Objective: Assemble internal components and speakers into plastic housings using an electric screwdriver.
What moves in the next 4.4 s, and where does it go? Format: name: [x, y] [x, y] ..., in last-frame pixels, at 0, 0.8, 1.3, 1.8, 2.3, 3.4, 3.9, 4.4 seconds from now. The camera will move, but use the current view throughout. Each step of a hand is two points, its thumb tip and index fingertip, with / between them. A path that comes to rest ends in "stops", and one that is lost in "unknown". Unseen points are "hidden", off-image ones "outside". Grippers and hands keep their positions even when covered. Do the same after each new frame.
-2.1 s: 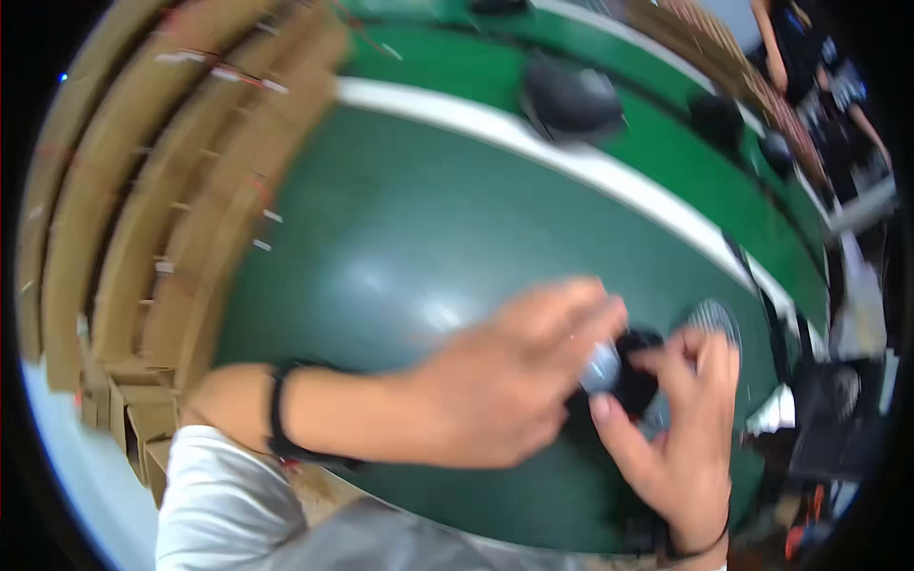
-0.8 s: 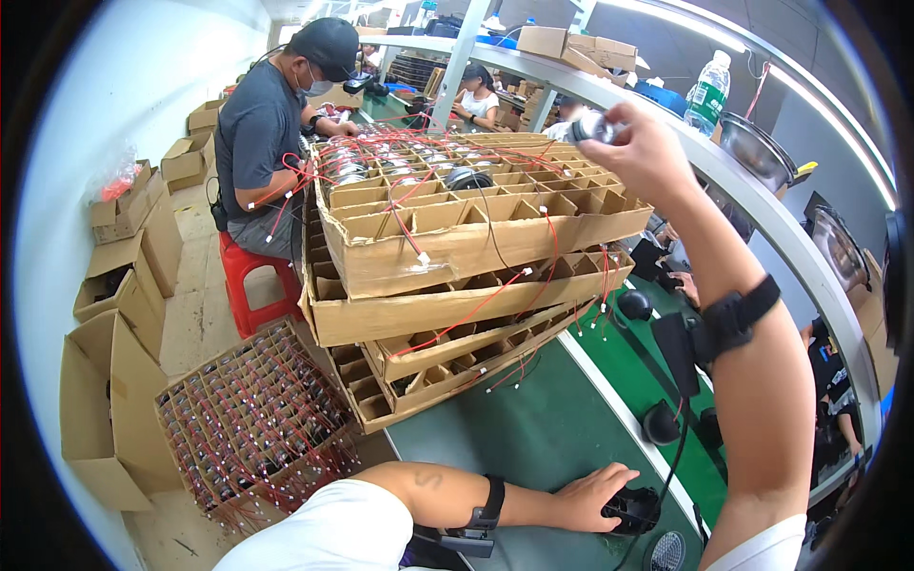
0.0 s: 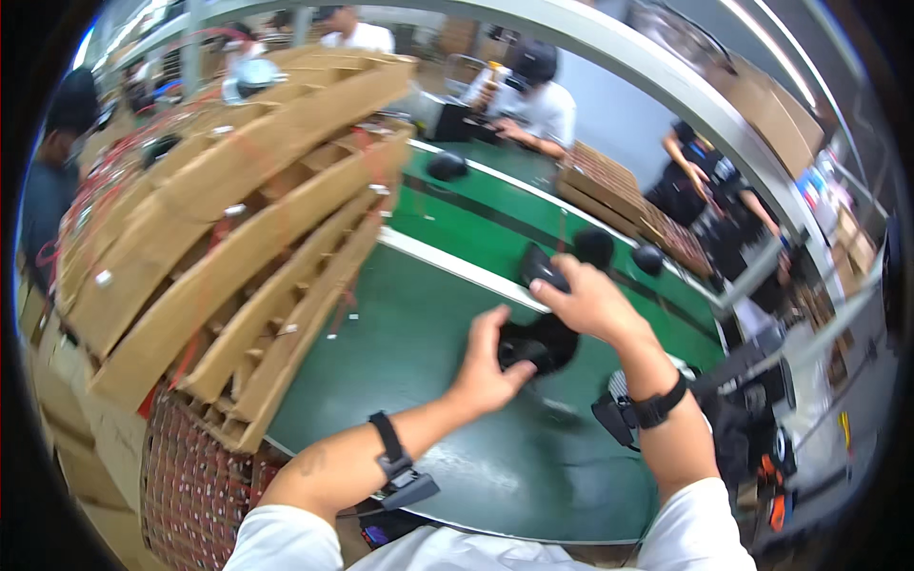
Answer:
black plastic housing: [538, 344] [662, 253] [662, 267] [665, 263] [649, 253] stops
black plastic housing with wired speaker: [540, 268] [540, 268] [540, 268] [540, 268] [540, 268] [567, 292] [556, 347] [565, 354]
left hand: [528, 367]/[503, 309] [508, 383]/[510, 341] [499, 385]/[509, 348] [491, 381]/[495, 349] [488, 382]/[494, 353] [513, 384]/[523, 361] [500, 369]/[496, 311] [516, 386]/[532, 325]
right hand: [542, 285]/[556, 272] [665, 274]/[658, 276] [674, 280]/[672, 281] [669, 278]/[665, 279] [641, 273]/[642, 268] [581, 273]/[571, 272] [555, 322]/[545, 323] [539, 337]/[536, 337]

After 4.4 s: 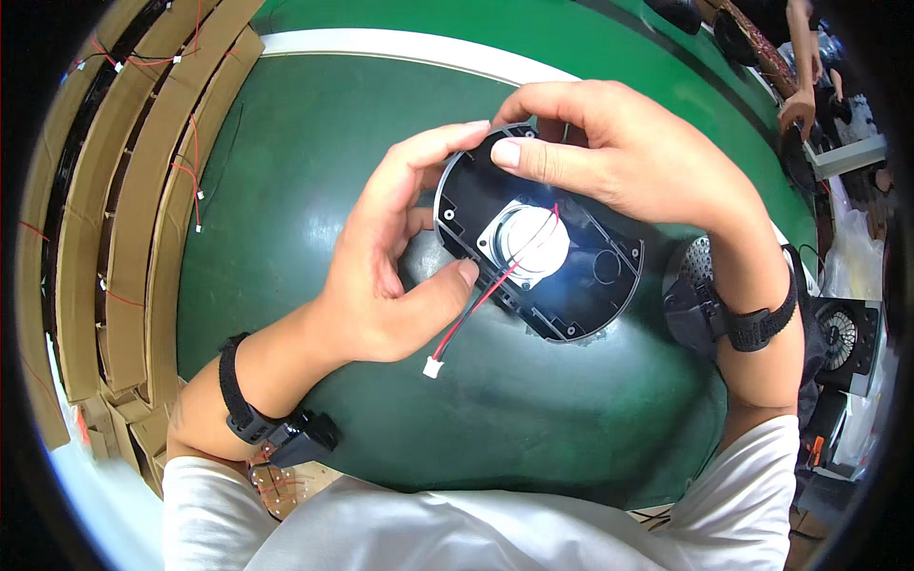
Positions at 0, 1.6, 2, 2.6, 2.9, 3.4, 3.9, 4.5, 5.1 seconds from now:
black plastic housing with wired speaker: [540, 236] outside stops
black fabric bag with strap: hidden [771, 423] [771, 423] [771, 423] [771, 423] [771, 423] [771, 423] [784, 379] [777, 422]
thin black cable: hidden hidden [588, 512] [588, 512] [582, 535] [615, 532] [623, 532] [610, 536] [610, 536]
left hand: [462, 268]/[485, 130] [318, 479]/[346, 421] [262, 483]/[271, 479] [222, 469]/[231, 466] [219, 471]/[228, 469] [211, 479]/[220, 476] [276, 436]/[285, 434] [292, 417]/[301, 414] [324, 464]/[336, 444]
right hand: [510, 156]/[521, 149] outside [580, 542]/[586, 516] [604, 522]/[599, 502] [592, 548]/[569, 532] [612, 570]/[596, 570] [621, 550]/[619, 538] [753, 436]/[802, 412] unknown

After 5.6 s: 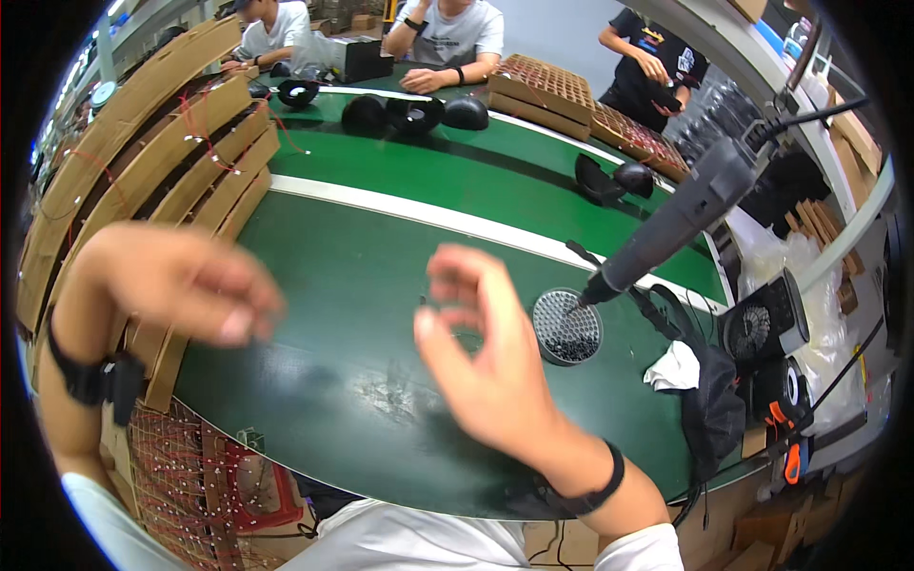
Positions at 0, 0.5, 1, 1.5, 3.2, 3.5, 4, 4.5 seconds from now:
black plastic housing with wired speaker: [597, 180] [576, 165] [569, 168] [447, 297] [466, 345] [467, 345] [461, 341] [455, 337]
left hand: [243, 342]/[266, 333] [396, 281]/[407, 278] [401, 287]/[413, 288] [423, 327]/[402, 237] [447, 381]/[444, 295] [446, 383]/[445, 297] [431, 381]/[454, 335] [431, 378]/[446, 338]
right hand: [420, 314]/[440, 258] [580, 167]/[605, 168] [578, 178]/[588, 179] [479, 321]/[485, 310] [468, 357]/[485, 326] [469, 357]/[485, 326] [485, 349]/[497, 309] unknown

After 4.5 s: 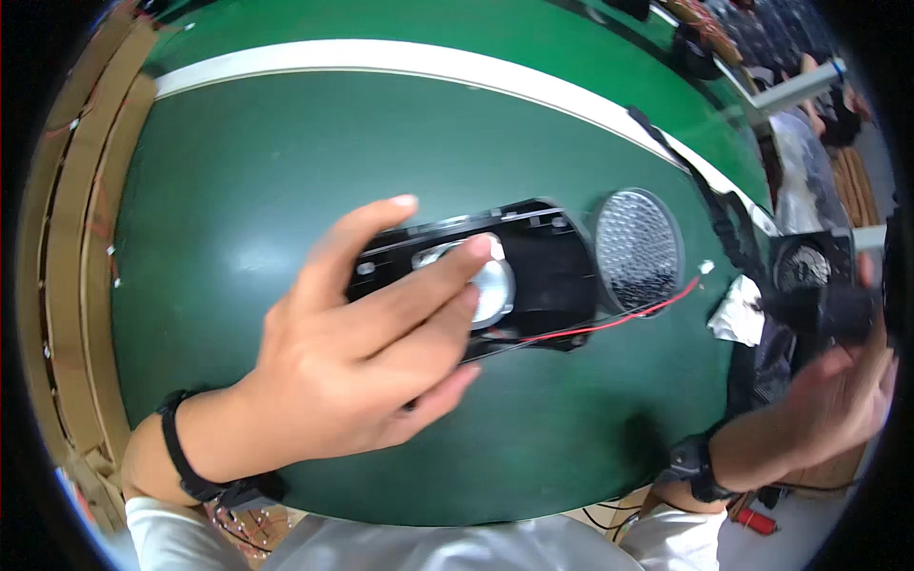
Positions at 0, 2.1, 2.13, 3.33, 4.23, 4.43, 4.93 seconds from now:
black plastic housing with wired speaker: [474, 285] [472, 291] [477, 291] [482, 284] [449, 283] [450, 267] [438, 270]
dark grey electric screwdriver: hidden [803, 362] [796, 361] [760, 352] [821, 289] [797, 232] [772, 251]
left hand: [439, 369]/[463, 309] [435, 363]/[473, 299] [437, 361]/[473, 298] [471, 310]/[477, 294] [471, 433]/[435, 275] [448, 379]/[426, 264] [407, 348]/[407, 268]

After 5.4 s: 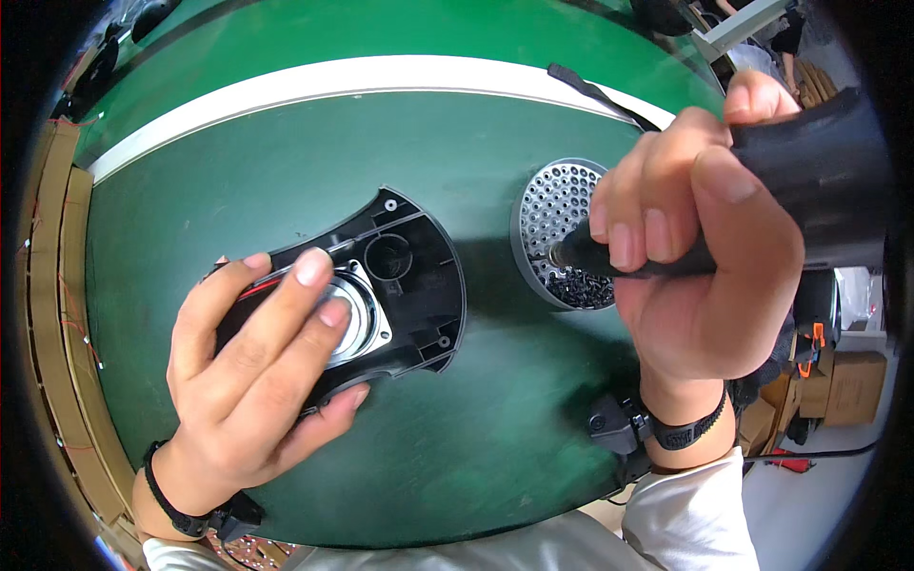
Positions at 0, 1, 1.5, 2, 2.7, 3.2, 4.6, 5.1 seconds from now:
black plastic housing with wired speaker: [343, 304] [421, 277] [437, 267] [437, 261] [433, 253] [387, 282] hidden outside
dark grey electric screwdriver: [750, 203] [738, 328] [689, 328] [674, 303] [618, 296] [779, 245] [864, 317] [864, 317]
left hand: [333, 388]/[324, 308] [344, 391]/[353, 329] [349, 385]/[351, 332] [364, 352]/[353, 340] [366, 350]/[368, 327] [364, 369]/[372, 315] [291, 272]/[208, 168] [306, 290]/[269, 187]

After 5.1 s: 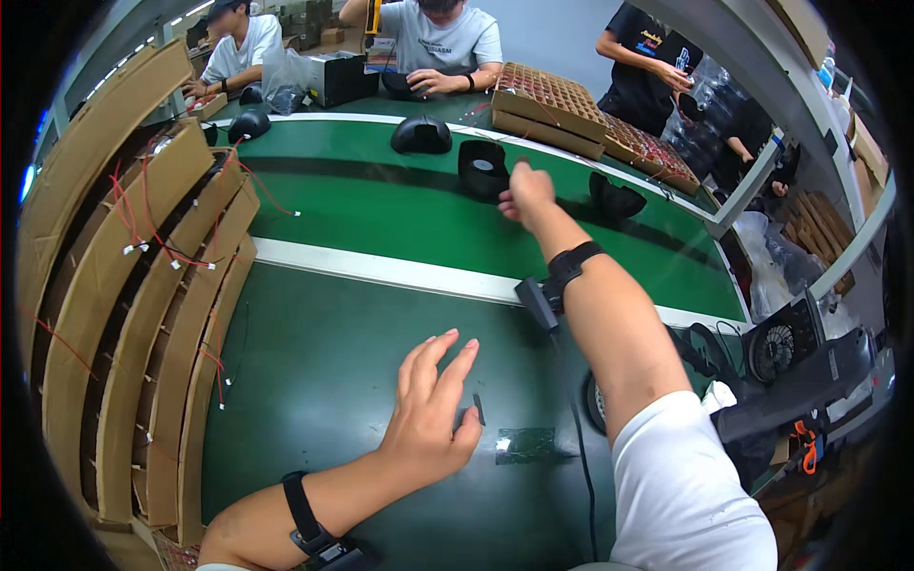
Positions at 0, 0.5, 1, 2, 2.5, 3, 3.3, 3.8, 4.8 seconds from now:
black plastic housing with wired speaker: [615, 197] [611, 196] [586, 219] [528, 438] [527, 444] [519, 449] [496, 449] [496, 447] [530, 433]
dark grey electric screwdriver: [800, 388] [800, 388] [800, 388] [800, 388] [760, 388] [707, 385] [706, 366] [711, 351] hidden
left hand: [468, 412]/[473, 346] [472, 409]/[483, 350] [476, 408]/[495, 365] [509, 466]/[521, 414] [494, 479]/[529, 425] [488, 484]/[518, 436] [484, 481]/[506, 431] [486, 479]/[504, 429] [497, 456]/[526, 427]
right hand: [520, 160]/[506, 187] [625, 214]/[632, 205] [601, 223]/[608, 222] unknown

